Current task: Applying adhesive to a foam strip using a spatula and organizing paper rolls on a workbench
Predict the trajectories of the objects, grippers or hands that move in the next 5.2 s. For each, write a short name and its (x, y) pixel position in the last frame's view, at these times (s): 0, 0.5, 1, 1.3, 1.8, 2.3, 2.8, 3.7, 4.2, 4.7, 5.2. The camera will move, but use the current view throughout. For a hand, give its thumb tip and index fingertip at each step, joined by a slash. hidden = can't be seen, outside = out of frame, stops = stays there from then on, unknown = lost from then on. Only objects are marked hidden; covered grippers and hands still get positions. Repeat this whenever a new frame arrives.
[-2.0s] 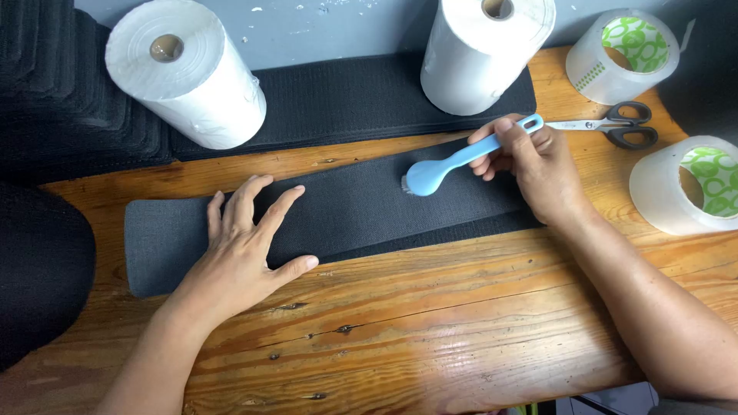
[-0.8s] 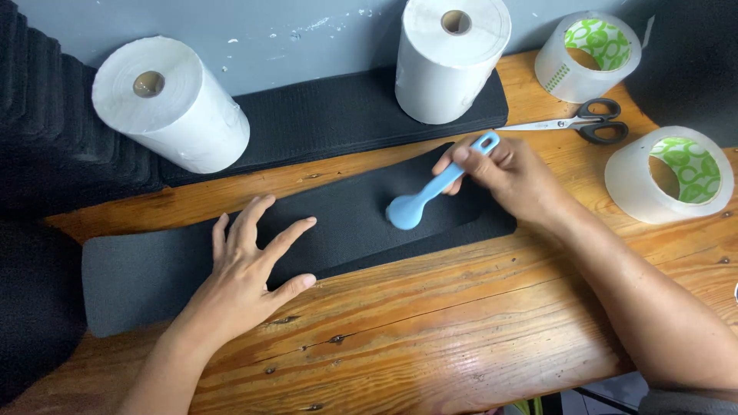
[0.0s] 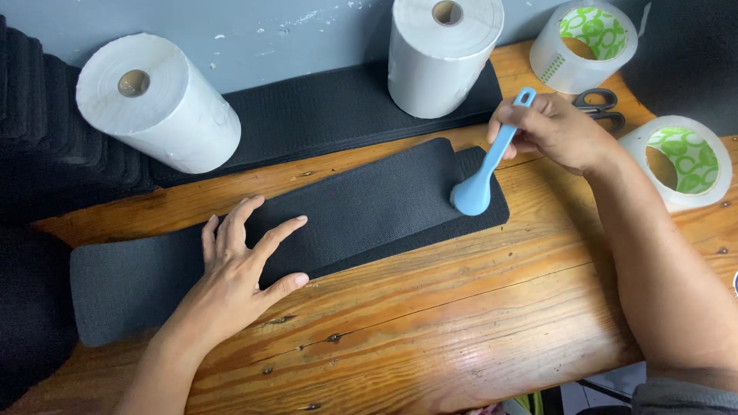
light blue plastic brush: (490, 161) (429, 142) (410, 155) (441, 133) (439, 133) (475, 163) (482, 150) (455, 174) (429, 148) (415, 147) (387, 180)
right hand: (498, 111)/(491, 143) (455, 123)/(432, 137) (434, 141)/(413, 147) (468, 110)/(445, 123) (467, 109)/(441, 123) (486, 117)/(472, 148) (498, 103)/(482, 131) (464, 137)/(451, 160) (457, 127)/(433, 137) (438, 140)/(416, 143) (410, 169)/(391, 177)

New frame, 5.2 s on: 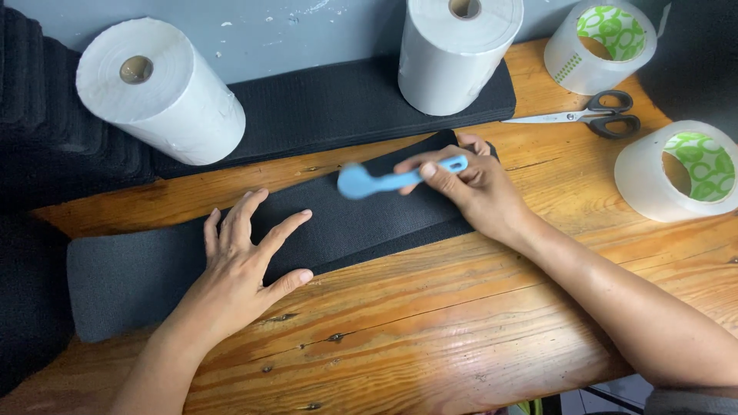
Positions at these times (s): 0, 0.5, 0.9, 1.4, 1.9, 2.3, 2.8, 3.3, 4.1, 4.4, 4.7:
light blue plastic brush: (395, 180) (393, 213) (359, 217) (372, 194) (395, 155) (383, 173) (390, 174) (395, 170) (366, 210) (374, 191) (405, 151)
right hand: (421, 169)/(400, 176) (416, 218)/(414, 207) (399, 230)/(373, 210) (403, 203)/(392, 184) (424, 166)/(416, 149) (411, 180)/(402, 165) (421, 182)/(411, 167) (423, 174)/(420, 163) (392, 214)/(384, 199) (401, 200)/(393, 187) (432, 158)/(431, 148)

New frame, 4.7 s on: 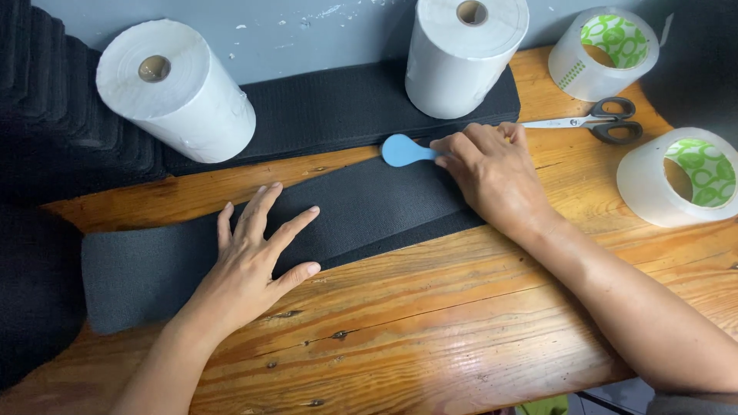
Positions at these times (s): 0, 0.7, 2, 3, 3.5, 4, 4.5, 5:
light blue plastic brush: (413, 151) (380, 242) (488, 177) (514, 203) (527, 201) (520, 213) (512, 200) (493, 149)
right hand: (439, 158)/(438, 148) (399, 234)/(400, 226) (515, 133)/(521, 151) (506, 160)/(526, 174) (526, 158)/(551, 170) (518, 170)/(560, 169) (515, 161)/(542, 169) (507, 133)/(527, 137)

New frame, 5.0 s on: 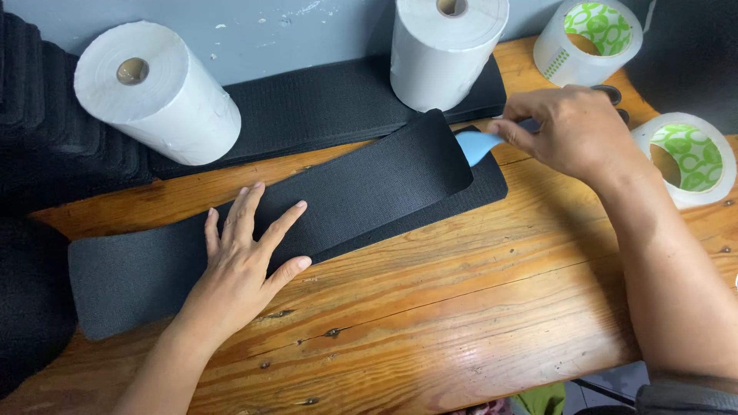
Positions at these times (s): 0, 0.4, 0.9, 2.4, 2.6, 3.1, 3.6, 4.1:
light blue plastic brush: (482, 142) (487, 153) (494, 145) (394, 184) (394, 286) (404, 272) (414, 265) (446, 245)
left hand: (305, 264)/(301, 206) (305, 263)/(301, 205) (305, 263)/(301, 206) (268, 230)/(283, 212) (268, 230)/(283, 214) (275, 231)/(280, 221) (275, 233)/(287, 213) (276, 233)/(292, 205)
right hand: (495, 125)/(515, 128) (499, 131)/(523, 140) (513, 116)/(531, 129) (411, 194)/(403, 180) (407, 278)/(394, 275) (419, 262)/(409, 253) (430, 259)/(422, 247) (461, 239)/(451, 232)

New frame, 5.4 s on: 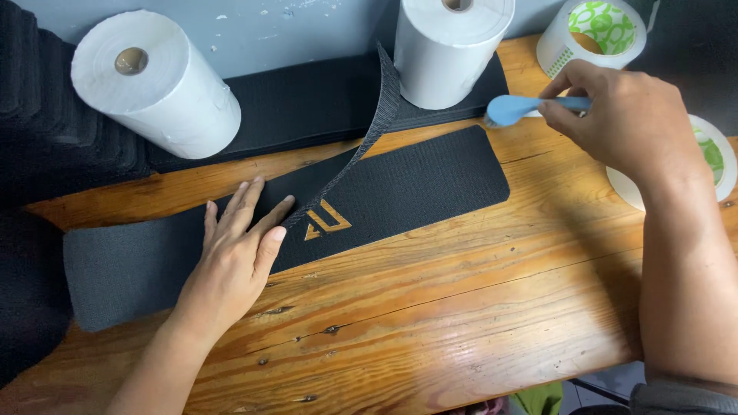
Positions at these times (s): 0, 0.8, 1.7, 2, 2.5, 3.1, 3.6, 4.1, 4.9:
light blue plastic brush: (530, 106) (479, 160) (418, 163) (389, 185) (434, 141) (410, 167) (406, 166) (434, 169) (463, 152)
left hand: (278, 234)/(291, 200) (306, 259)/(295, 200) (300, 256)/(310, 210) (300, 255)/(309, 209) (299, 256)/(308, 211) (302, 261)/(315, 216) stops
right hand: (547, 109)/(559, 101) (502, 150)/(496, 143) (430, 164)/(436, 153) (404, 192)/(411, 179) (445, 143)/(454, 133) (420, 170)/(426, 159) (417, 169)/(422, 155) (446, 175)/(442, 164) (475, 158)/(474, 146)

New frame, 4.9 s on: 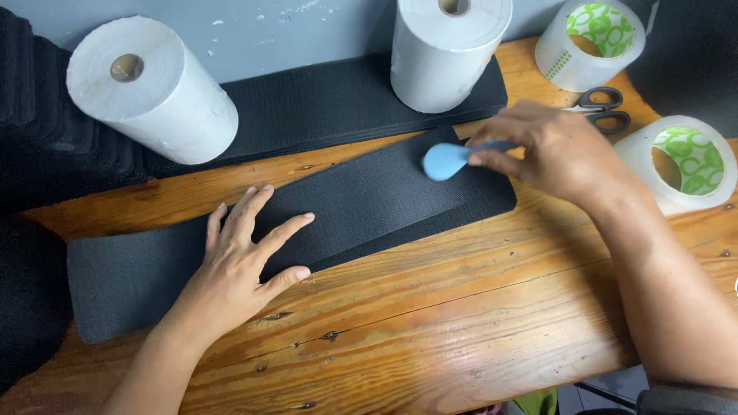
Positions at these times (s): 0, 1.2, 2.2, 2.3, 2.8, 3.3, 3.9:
light blue plastic brush: (461, 156) (450, 127) (410, 175) (430, 144) (430, 138) (429, 148) (414, 189)
right hand: (473, 162)/(472, 150) (490, 157)/(474, 131) (430, 171)/(412, 169) (452, 131)/(436, 137) (451, 136)/(438, 136) (445, 148)/(430, 154) (426, 182)/(416, 197)

